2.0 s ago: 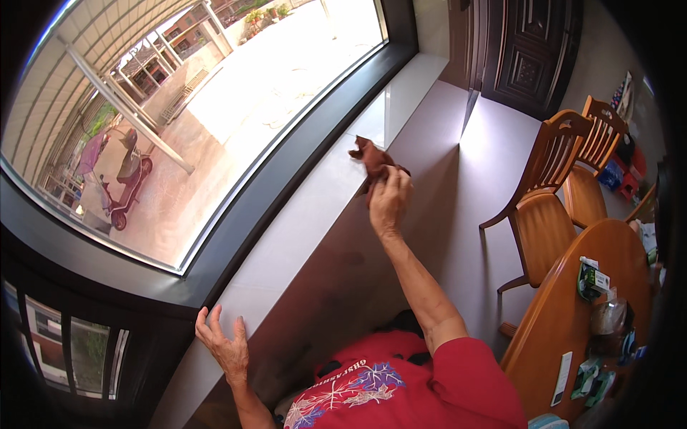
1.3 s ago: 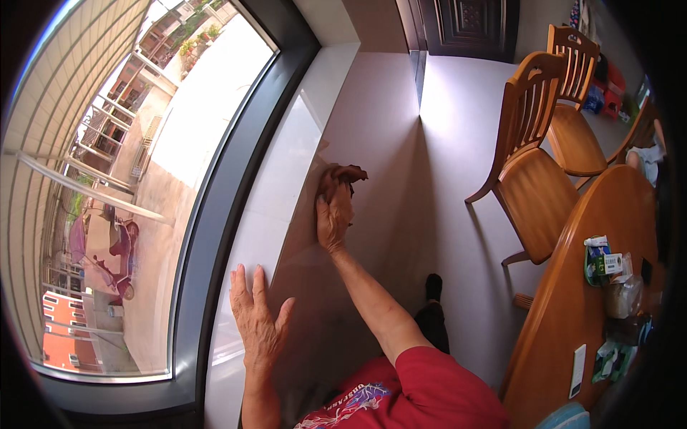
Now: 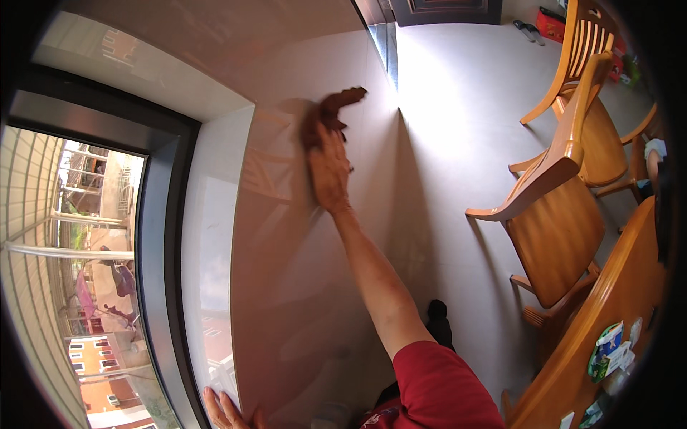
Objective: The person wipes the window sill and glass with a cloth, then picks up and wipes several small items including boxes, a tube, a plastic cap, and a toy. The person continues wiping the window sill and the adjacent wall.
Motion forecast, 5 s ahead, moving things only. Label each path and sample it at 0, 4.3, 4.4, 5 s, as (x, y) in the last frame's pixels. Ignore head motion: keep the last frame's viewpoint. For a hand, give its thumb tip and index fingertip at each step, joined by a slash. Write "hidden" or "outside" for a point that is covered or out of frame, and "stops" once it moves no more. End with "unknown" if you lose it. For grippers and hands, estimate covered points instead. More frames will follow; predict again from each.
brown cleaning cloth: (331, 115) (296, 328) (288, 350) (328, 312)
left hand: (258, 408)/(222, 391) outside outside outside
right hand: (311, 154)/(321, 124) (288, 356)/(294, 332) (277, 378)/(282, 355) (319, 329)/(326, 312)

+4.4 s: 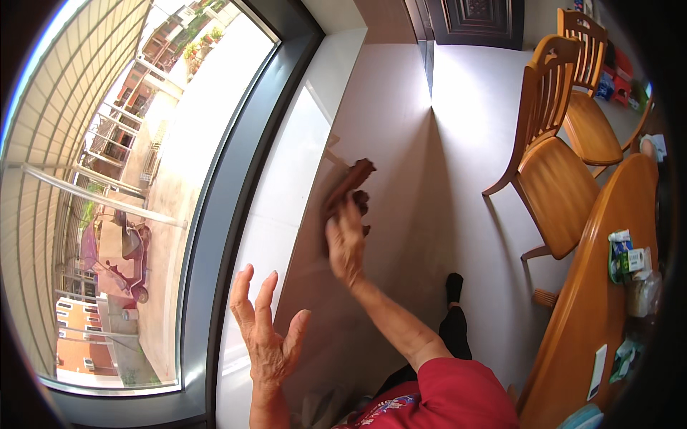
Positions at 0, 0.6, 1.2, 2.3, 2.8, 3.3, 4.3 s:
brown cleaning cloth: (350, 191) (378, 192) (379, 284) (321, 161) (308, 248) (308, 262) (338, 245)
left hand: (306, 312)/(273, 277) (272, 366)/(240, 339) (273, 367)/(235, 340) (270, 375)/(238, 333) (265, 368)/(237, 332) (253, 384)/(237, 336) (258, 379)/(237, 338)
right hand: (329, 225)/(339, 203) (366, 212)/(376, 192) (373, 277)/(376, 275) (311, 189)/(312, 172) (287, 287)/(298, 260) (293, 292)/(302, 266) (317, 277)/(328, 255)

